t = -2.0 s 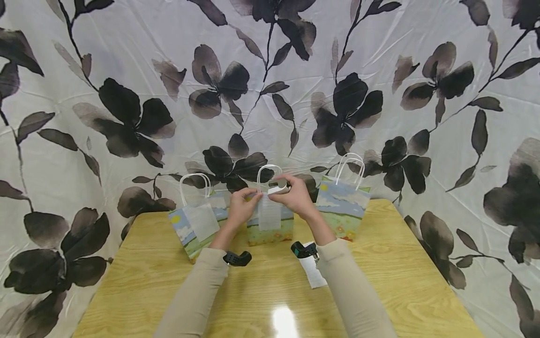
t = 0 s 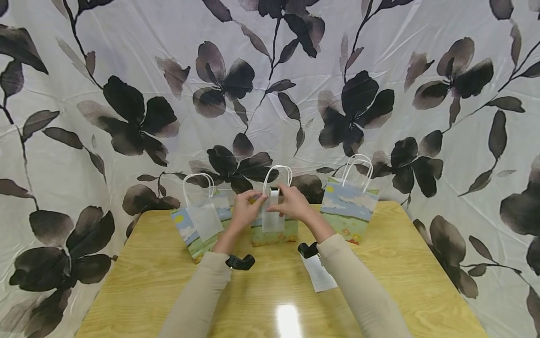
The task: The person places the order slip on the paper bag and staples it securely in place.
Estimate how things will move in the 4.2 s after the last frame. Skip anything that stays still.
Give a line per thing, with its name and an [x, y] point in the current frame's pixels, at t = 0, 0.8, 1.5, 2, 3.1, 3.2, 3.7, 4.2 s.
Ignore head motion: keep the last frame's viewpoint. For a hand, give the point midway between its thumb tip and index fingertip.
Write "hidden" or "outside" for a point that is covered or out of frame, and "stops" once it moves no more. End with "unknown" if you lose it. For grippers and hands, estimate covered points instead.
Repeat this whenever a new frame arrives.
left hand: [260, 195] [260, 195] [265, 196] [266, 196] stops

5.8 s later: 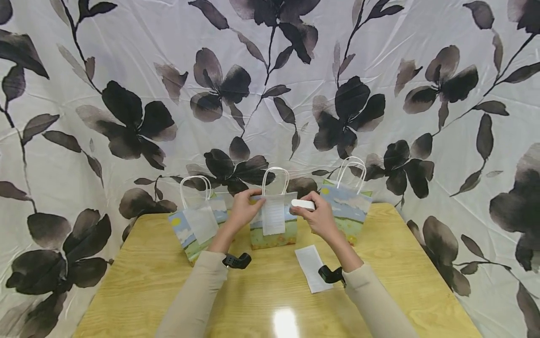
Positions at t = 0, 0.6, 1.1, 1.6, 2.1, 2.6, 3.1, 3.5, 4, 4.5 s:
small white stapler: [303, 205] [323, 225] [345, 242] [364, 259] [369, 267] [369, 275] stops
white order slip: [314, 269] [314, 269] [314, 269] [314, 269] [314, 269] [314, 269] [314, 269] [314, 268] [313, 269] [302, 269]
landscape-print paper bag: [345, 212] [345, 212] [345, 212] [345, 212] [345, 212] [345, 212] [345, 212] [345, 212] [339, 215] [337, 228]
left hand: [258, 195] [247, 208] [242, 248] [243, 268] [265, 266] [284, 254] [293, 249] [293, 251] [293, 253] [289, 250]
right hand: [288, 207] [309, 224] [330, 239] [349, 254] [353, 263] [354, 271] [357, 254] [359, 216] [352, 214] [350, 226]

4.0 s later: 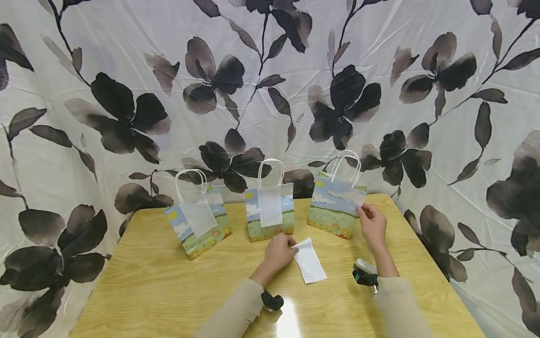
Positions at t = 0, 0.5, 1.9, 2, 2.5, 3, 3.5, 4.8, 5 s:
small white stapler: [365, 268] [365, 268] [365, 268] [365, 268] [365, 268] [365, 268] [365, 268] [374, 243] [376, 233]
white order slip: [309, 261] [298, 260] [328, 234] [330, 230] [332, 219] [332, 223] stops
landscape-print paper bag: [335, 207] [333, 220] [333, 223] [333, 223] [333, 228] stops
left hand: [290, 245] [286, 242] [316, 212] [319, 212] [320, 207] stops
right hand: [348, 206] [346, 218] [345, 222] [346, 223] [346, 226] [345, 226] [348, 235] [364, 234] [369, 222]

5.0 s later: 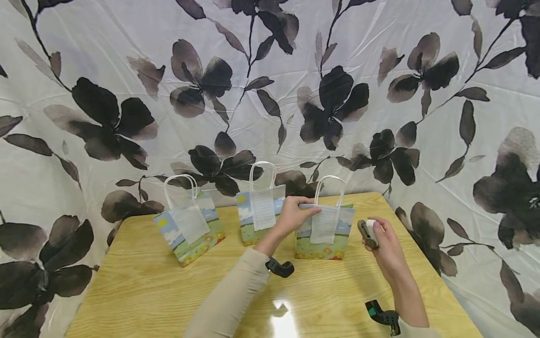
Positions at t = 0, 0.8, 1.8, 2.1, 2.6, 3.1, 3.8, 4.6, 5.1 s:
small white stapler: [369, 233] [357, 202] [328, 206] [326, 207] stops
right hand: [361, 222] [338, 201] [316, 207] [313, 208] [311, 210] [313, 213] [312, 215] [312, 215] [316, 221]

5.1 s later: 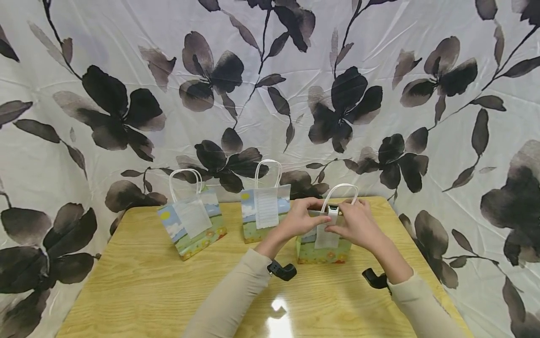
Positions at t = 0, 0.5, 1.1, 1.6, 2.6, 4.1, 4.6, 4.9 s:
small white stapler: [332, 214] [333, 216] [330, 213] [330, 211] [339, 213] [338, 235] [328, 253] [320, 263]
left hand: [322, 213] [324, 217] [322, 214] [322, 213] [311, 212] [280, 240] [253, 273] [248, 279]
right hand: [321, 223] [320, 224] [319, 223] [319, 221] [319, 211] [321, 230] [311, 249] [307, 257]

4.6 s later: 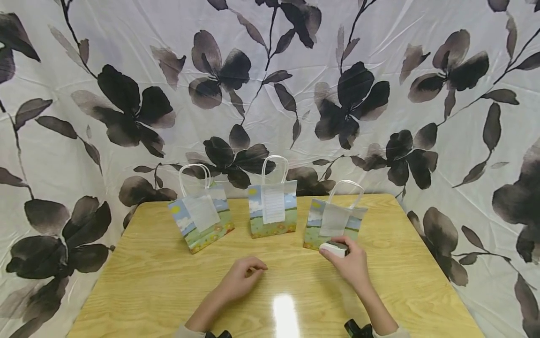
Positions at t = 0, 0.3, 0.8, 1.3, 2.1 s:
small white stapler: [334, 249] [326, 258] [323, 258] [334, 262] [334, 272]
left hand: [259, 268] [255, 273] [252, 275] [242, 277] [230, 281]
right hand: [317, 244] [313, 252] [311, 256] [322, 259] [323, 269]

